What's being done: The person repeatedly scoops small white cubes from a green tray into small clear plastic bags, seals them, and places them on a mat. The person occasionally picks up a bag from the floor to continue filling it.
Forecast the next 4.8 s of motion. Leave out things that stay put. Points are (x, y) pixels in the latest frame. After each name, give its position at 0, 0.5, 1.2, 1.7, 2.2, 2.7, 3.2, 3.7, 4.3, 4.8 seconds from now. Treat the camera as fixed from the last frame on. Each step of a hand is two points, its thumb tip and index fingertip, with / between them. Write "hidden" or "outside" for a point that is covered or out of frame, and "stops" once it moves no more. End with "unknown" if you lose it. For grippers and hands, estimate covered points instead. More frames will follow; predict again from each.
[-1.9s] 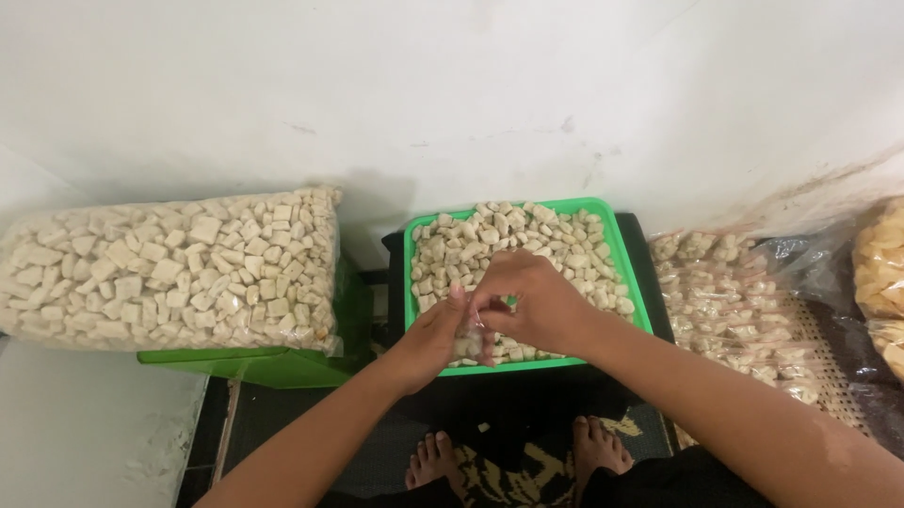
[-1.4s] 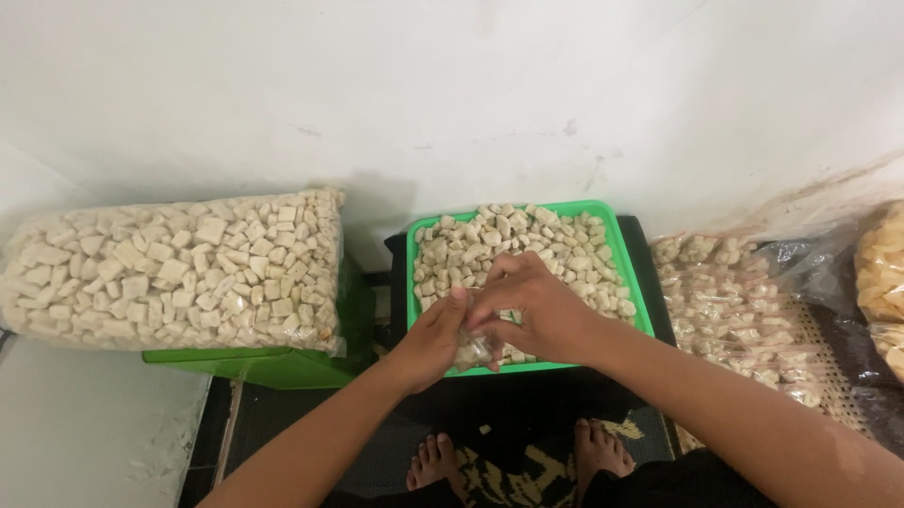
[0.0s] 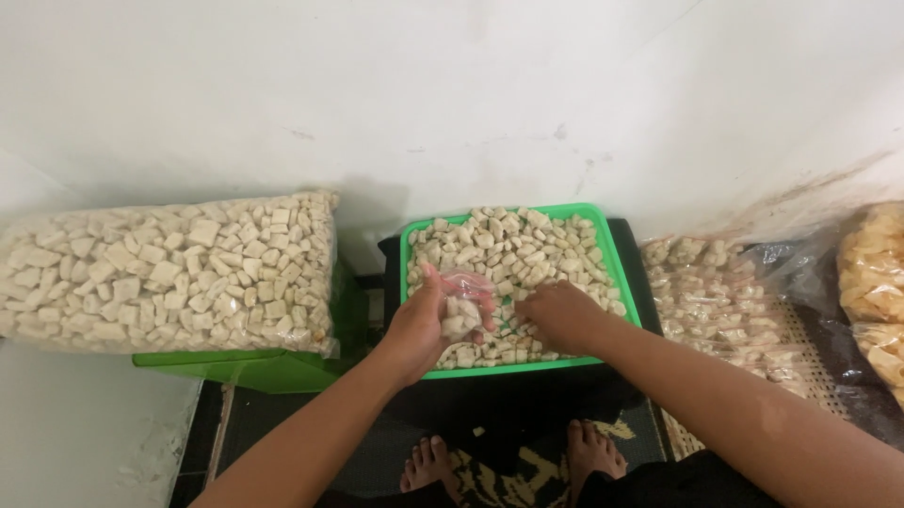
small clear plastic bag of white cubes: (462, 309) (466, 308) (474, 315) (478, 320) (473, 319) (465, 307) (460, 305) (461, 304) (463, 304) (474, 314)
left hand: (422, 262)/(485, 292) (429, 262)/(494, 284) (449, 271)/(500, 291) (455, 273)/(503, 297) (455, 271)/(501, 305) (435, 263)/(492, 301) (431, 261)/(491, 305) (433, 258)/(491, 305) (427, 258)/(489, 309) (451, 274)/(496, 294)
right hand: (540, 335)/(528, 321) (524, 312)/(518, 307) (482, 292)/(479, 296) (478, 303)/(472, 305) (486, 290)/(470, 301) (525, 323)/(503, 310) (517, 333)/(505, 316) (516, 332)/(512, 321) (501, 304)/(494, 297) (486, 297)/(482, 285)

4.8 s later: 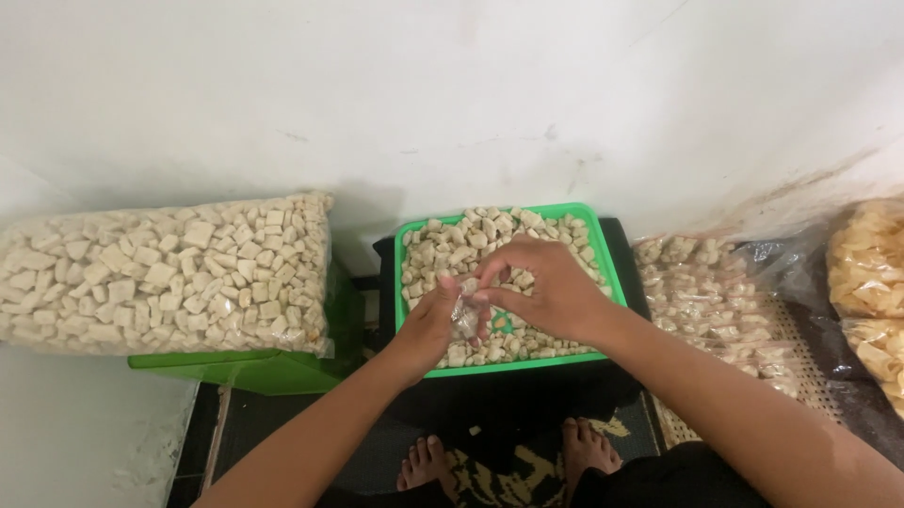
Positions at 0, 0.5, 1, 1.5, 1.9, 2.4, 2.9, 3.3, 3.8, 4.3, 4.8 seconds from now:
small clear plastic bag of white cubes: (468, 313) (468, 319) (467, 322) (453, 301) (450, 300) (456, 300) (462, 308) (473, 306) (458, 300) (452, 304) (464, 310)
left hand: (444, 274)/(489, 293) (455, 266)/(464, 284) (462, 270)/(492, 288) (421, 264)/(477, 281) (420, 264)/(476, 280) (424, 262)/(480, 282) (442, 266)/(471, 287) (463, 277)/(498, 292) (430, 263)/(476, 290) (402, 262)/(474, 286) (439, 266)/(489, 298)
right hand: (478, 295)/(474, 284) (469, 314)/(466, 302) (468, 309)/(469, 316) (493, 327)/(483, 319) (493, 340)/(482, 332) (490, 271)/(482, 265) (484, 296)/(466, 298) (485, 290)/(472, 291) (502, 265)/(490, 271) (508, 339)/(506, 334) (484, 291)/(474, 283)

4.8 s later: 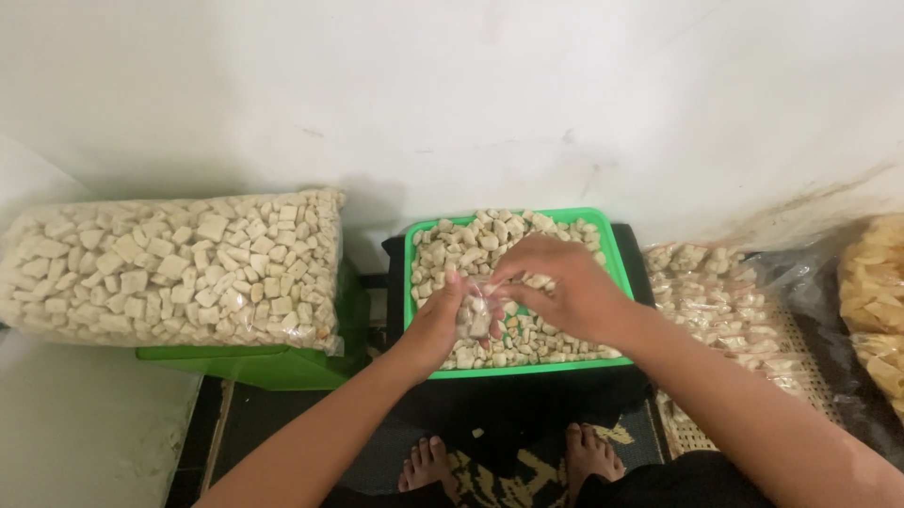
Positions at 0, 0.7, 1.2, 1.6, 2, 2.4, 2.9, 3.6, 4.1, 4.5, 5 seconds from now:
left hand: (453, 266)/(500, 299) (468, 273)/(510, 324) (476, 274)/(499, 307) (492, 282)/(513, 294) (488, 286)/(501, 308) (420, 261)/(492, 287) (424, 261)/(482, 280) (425, 261)/(482, 277) (449, 274)/(497, 299) (474, 272)/(503, 297) (481, 280)/(511, 300)
right hand: (498, 292)/(488, 284) (485, 301)/(482, 300) (482, 312)/(479, 312) (486, 310)/(483, 309) (500, 287)/(494, 266) (534, 314)/(521, 307) (514, 326)/(507, 319) (511, 338)/(509, 326) (504, 283)/(497, 268) (499, 305)/(485, 303) (502, 294)/(492, 291)

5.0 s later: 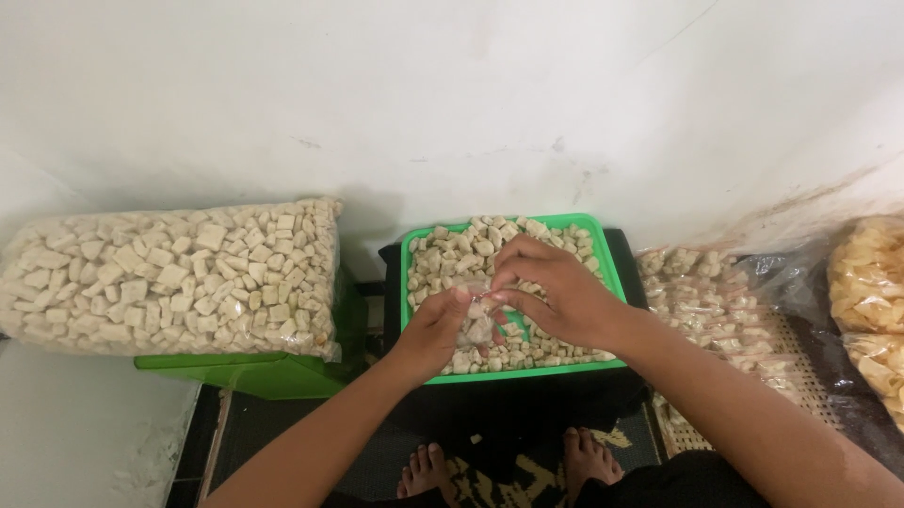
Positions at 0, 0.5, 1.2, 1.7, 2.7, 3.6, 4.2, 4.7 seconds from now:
small clear plastic bag of white cubes: (477, 319) (486, 318) (467, 308) (463, 308) (469, 313) (483, 311) (490, 306) (502, 288)
left hand: (475, 283)/(505, 303) (489, 298)/(487, 328) (434, 271)/(483, 298) (433, 268)/(488, 299) (448, 272)/(491, 304) (465, 279)/(494, 288) (483, 285)/(480, 289) (496, 274)/(483, 279)
right hand: (496, 296)/(486, 294) (497, 297)/(496, 301) (508, 324)/(499, 320) (495, 342)/(497, 330) (481, 304)/(475, 292) (491, 297)/(489, 283) (500, 288)/(503, 287) (511, 268)/(516, 267)

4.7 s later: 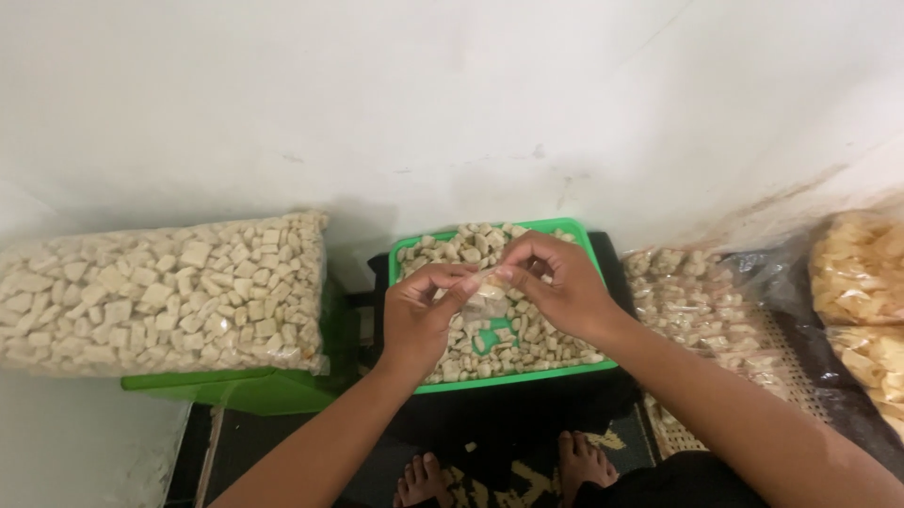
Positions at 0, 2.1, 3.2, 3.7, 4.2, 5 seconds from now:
small clear plastic bag of white cubes: (486, 295) (730, 265) hidden hidden hidden hidden
right hand: (495, 275)/(500, 274) (731, 256)/(744, 252) outside outside outside outside

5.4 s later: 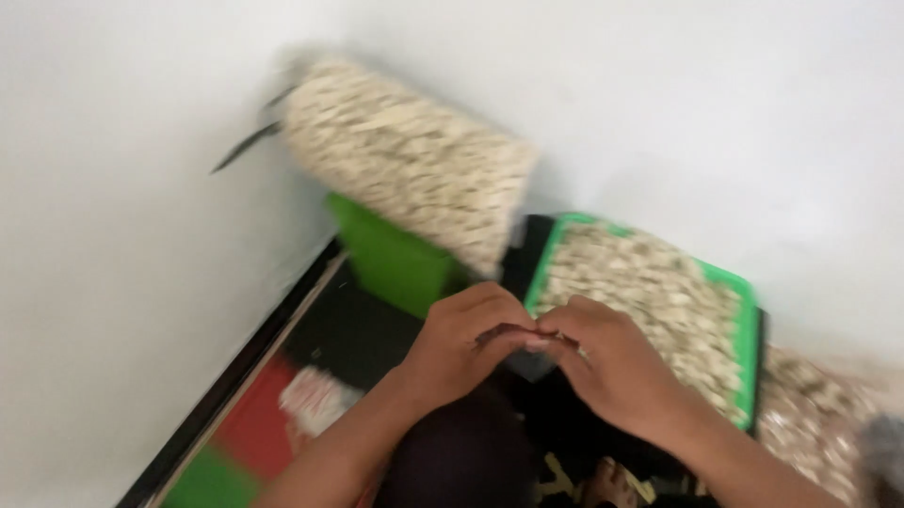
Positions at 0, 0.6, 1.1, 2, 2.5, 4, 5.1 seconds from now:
empty small clear plastic bag: (531, 358) (721, 377) (740, 362) (692, 323) (692, 322) (641, 348) (649, 344)
left hand: (539, 337)/(535, 332) (703, 487)/(703, 486) (738, 334)/(728, 340) (691, 343)/(684, 342) (684, 336)/(682, 339) (650, 333)/(651, 310) (646, 374)/(642, 350)
right hand: (537, 339)/(533, 345) (741, 359)/(727, 360) (753, 340)/(736, 348) (704, 328)/(689, 337) (707, 327)/(685, 333) (643, 365)/(657, 361) (681, 342)/(634, 333)

